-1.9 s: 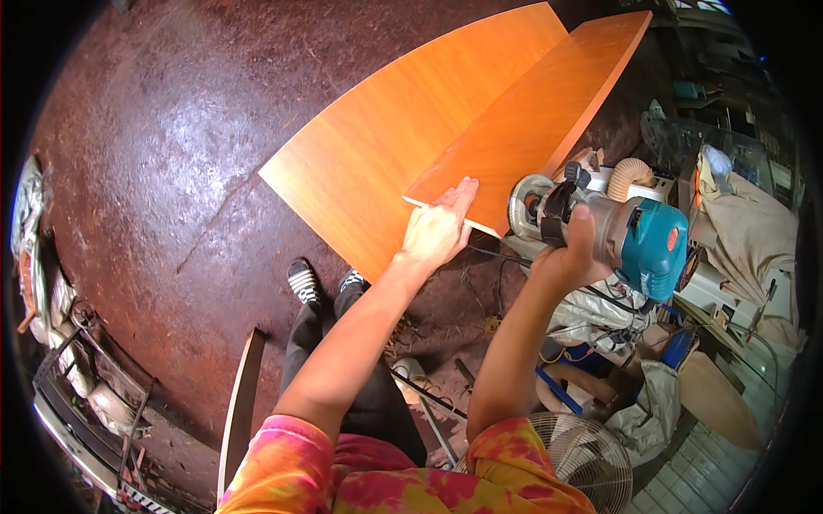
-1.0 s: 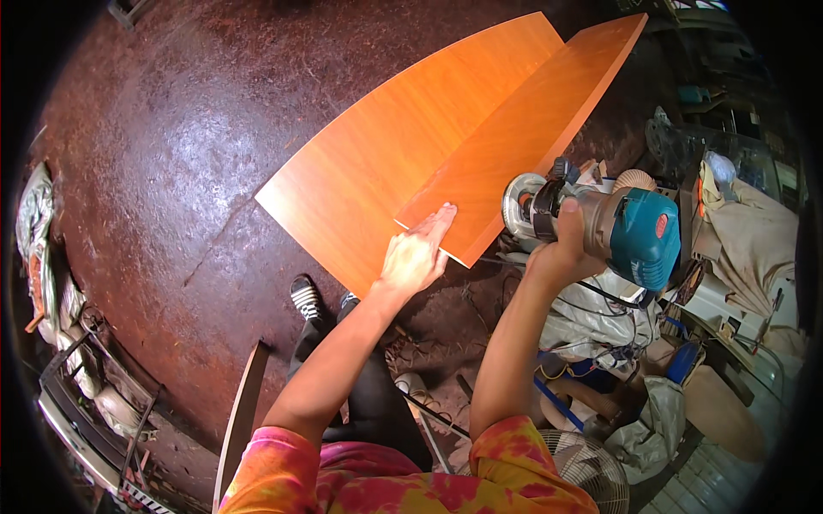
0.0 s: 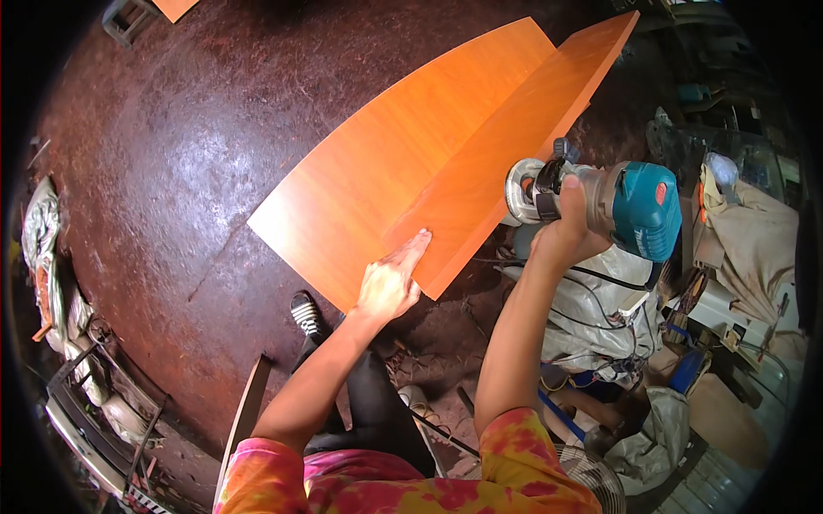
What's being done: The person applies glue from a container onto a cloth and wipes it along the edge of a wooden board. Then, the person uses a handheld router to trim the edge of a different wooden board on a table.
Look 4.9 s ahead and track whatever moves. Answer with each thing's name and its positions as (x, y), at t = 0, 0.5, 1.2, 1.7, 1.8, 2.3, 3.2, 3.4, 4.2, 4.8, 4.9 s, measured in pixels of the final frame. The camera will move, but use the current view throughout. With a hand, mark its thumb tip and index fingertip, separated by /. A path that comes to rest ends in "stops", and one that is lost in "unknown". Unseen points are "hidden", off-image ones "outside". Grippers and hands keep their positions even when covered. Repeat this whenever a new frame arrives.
teal handheld trim router: (602, 203) (616, 173) (635, 142) (639, 124) (644, 120) (652, 98) (669, 68) (686, 98) (664, 203) (620, 215) (617, 211)
narrow orange wooden board: (504, 161) (518, 155) (520, 139) (518, 133) (520, 131) (523, 126) (527, 111) (529, 103) (554, 109) (510, 167) (508, 168)
left hand: (406, 274)/(426, 231) (411, 277)/(426, 230) (420, 267)/(430, 224) (419, 266)/(425, 227) (420, 266)/(426, 227) (416, 277)/(419, 231) (408, 280)/(406, 245) (422, 296)/(401, 248) (467, 210)/(454, 194) (402, 322)/(405, 282) (416, 303)/(421, 263)
right hand: (571, 174)/(609, 171) (585, 146)/(618, 142) (607, 115)/(633, 116) (612, 100)/(632, 104) (617, 94)/(635, 99) (629, 72)/(645, 80) (656, 48)/(670, 59) (675, 76)/(685, 87) (653, 183)/(662, 186) (593, 191)/(623, 187) (586, 186)/(619, 182)

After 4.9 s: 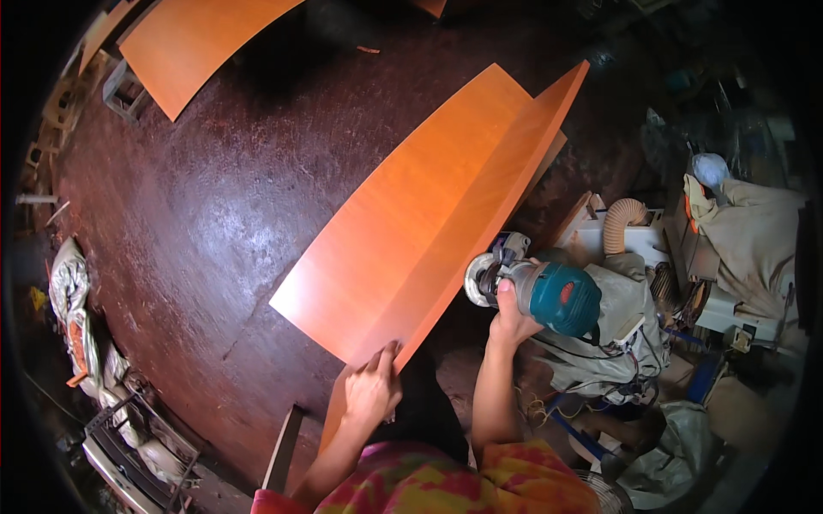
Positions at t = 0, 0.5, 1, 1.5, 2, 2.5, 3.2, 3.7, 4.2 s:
teal handheld trim router: (538, 290) (518, 283) (527, 281) (527, 281) (530, 285) (531, 281) (535, 269) (536, 254) (538, 244)
narrow orange wooden board: (457, 254) (427, 269) (427, 271) (427, 270) (434, 270) (435, 268) (437, 265) (436, 260) (437, 258)
left hand: (392, 372)/(391, 343) (411, 327)/(414, 297) (422, 341)/(420, 297) (423, 343)/(420, 296) (428, 349)/(426, 299) (425, 346)/(426, 299) (424, 345)/(424, 299) (417, 341)/(421, 298) (418, 330)/(422, 296)
right hand: (503, 278)/(544, 260) (485, 270)/(530, 250) (490, 271)/(535, 253) (491, 271)/(534, 253) (498, 274)/(531, 256) (495, 270)/(535, 254) (501, 256)/(541, 242) (505, 240)/(546, 226) (506, 229)/(543, 218)

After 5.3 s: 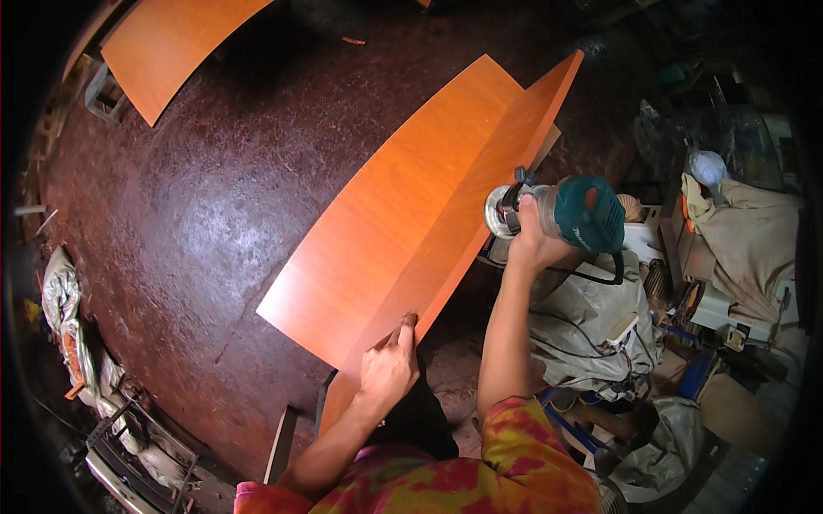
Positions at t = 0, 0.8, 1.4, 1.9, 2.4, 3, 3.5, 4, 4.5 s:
teal handheld trim router: (558, 213) (587, 154) (600, 84) (644, 145) (613, 246) (600, 237) (593, 230) stops
narrow orange wooden board: (440, 262) (454, 245) (463, 221) (493, 207) (459, 267) (455, 289) (453, 276) stops
left hand: (406, 346)/(407, 317) (409, 349)/(410, 319) (412, 349)/(407, 313) (461, 289)/(455, 254) (402, 368)/(401, 340) (398, 393)/(401, 368) (481, 294)/(480, 253) (483, 304)/(490, 253) (482, 303)/(491, 254)
right hand: (527, 193)/(569, 183) (566, 133)/(585, 134) (580, 65)/(601, 69) (633, 123)/(650, 131) (597, 234)/(624, 229) (579, 224)/(608, 218) (571, 220)/(602, 211) stops

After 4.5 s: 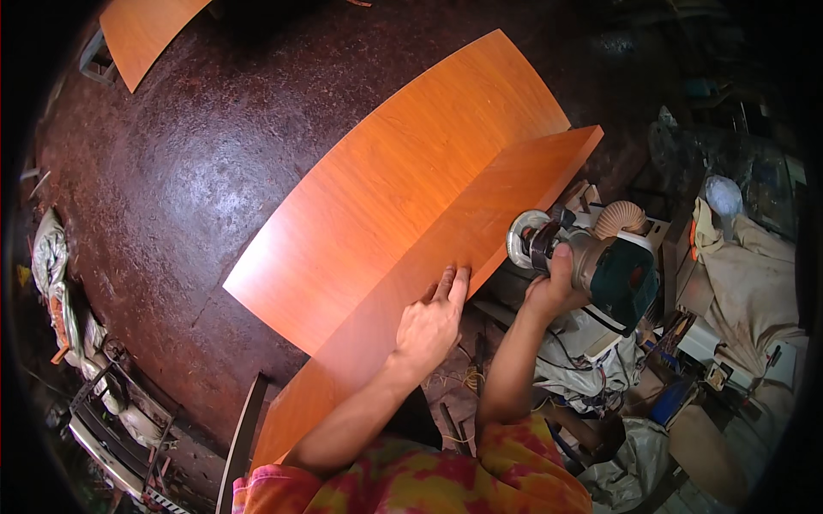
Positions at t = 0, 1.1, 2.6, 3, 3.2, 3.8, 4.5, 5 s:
teal handheld trim router: (586, 262) (591, 249) (626, 196) (632, 175) (640, 162) (673, 143) (647, 170) (643, 167)
narrow orange wooden board: (414, 283) (419, 281) (452, 256) (453, 251) stops
left hand: (443, 316)/(460, 264) (447, 318)/(461, 263) (445, 307)/(457, 268) (441, 305)/(454, 266) (443, 304)/(454, 267) (446, 299)/(452, 266) (448, 300)/(452, 266) (442, 309)/(454, 266)
right hand: (560, 247)/(601, 241) (568, 231)/(607, 227) (602, 170)/(630, 172) (613, 151)/(639, 155) (621, 137)/(644, 142) (669, 115)/(683, 131) (629, 145)/(653, 150) unknown

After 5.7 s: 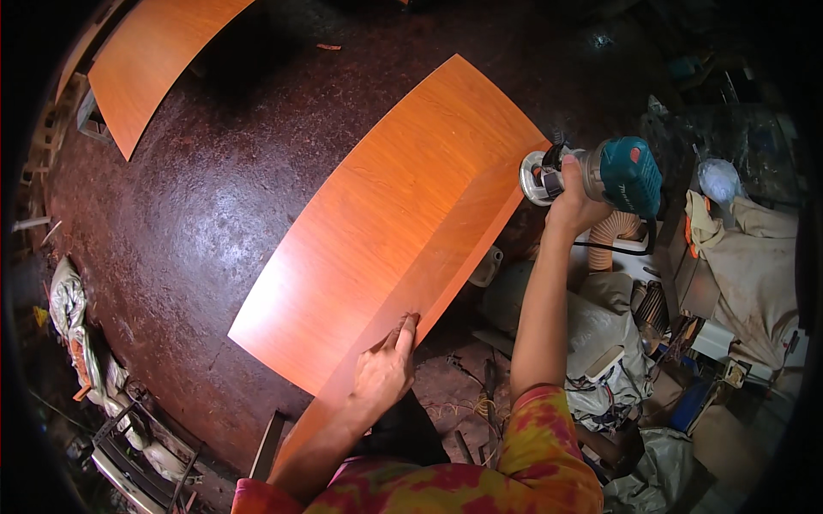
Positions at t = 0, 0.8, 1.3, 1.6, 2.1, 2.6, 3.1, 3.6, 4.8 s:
teal handheld trim router: (594, 176) (605, 152) (642, 152) (641, 240) (587, 364) (465, 395) (459, 405) (563, 393) (677, 267)
narrow orange wooden board: (410, 297) (410, 297) (415, 296) (418, 302) (423, 327) (424, 343) (443, 331) (435, 326) (446, 298)
left hand: (402, 352)/(410, 314) (401, 358)/(409, 314) (402, 345)/(404, 311) (400, 341)/(398, 307) (403, 336)/(399, 299) (448, 378)/(429, 308) (440, 388)/(426, 303) (420, 332)/(410, 296) (403, 331)/(393, 306)
right hand: (571, 154)/(595, 153) (582, 128)/(603, 129) (628, 124)/(649, 132) (621, 218)/(645, 220) (557, 345)/(588, 329) (444, 392)/(454, 368) (437, 401)/(445, 378) (562, 369)/(558, 361) (689, 254)/(675, 248)

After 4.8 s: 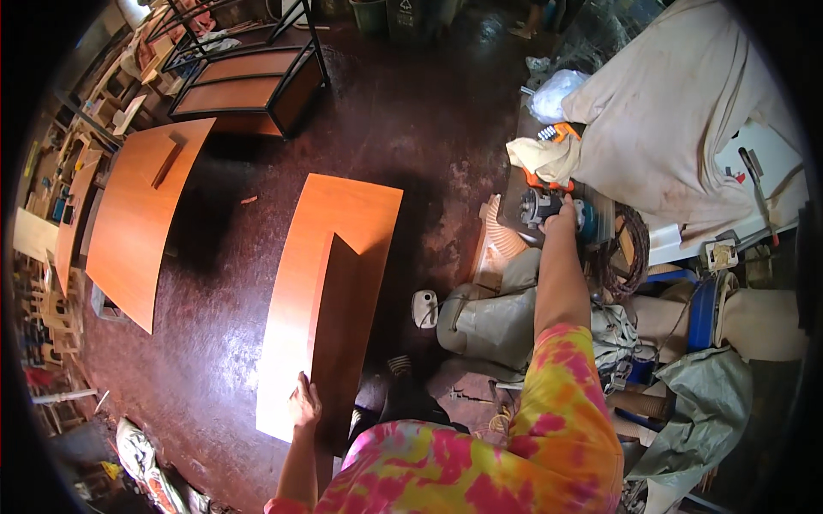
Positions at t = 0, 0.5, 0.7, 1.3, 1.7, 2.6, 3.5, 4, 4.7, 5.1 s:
right hand: (568, 190)/(555, 195) (570, 203)/(558, 218) (570, 208)/(558, 220) (560, 235)/(552, 250) (611, 488)/(634, 513) (674, 391)/(658, 395) (324, 258)/(333, 235) (332, 243)/(340, 232) (337, 235)/(336, 238) (340, 230)/(339, 234)

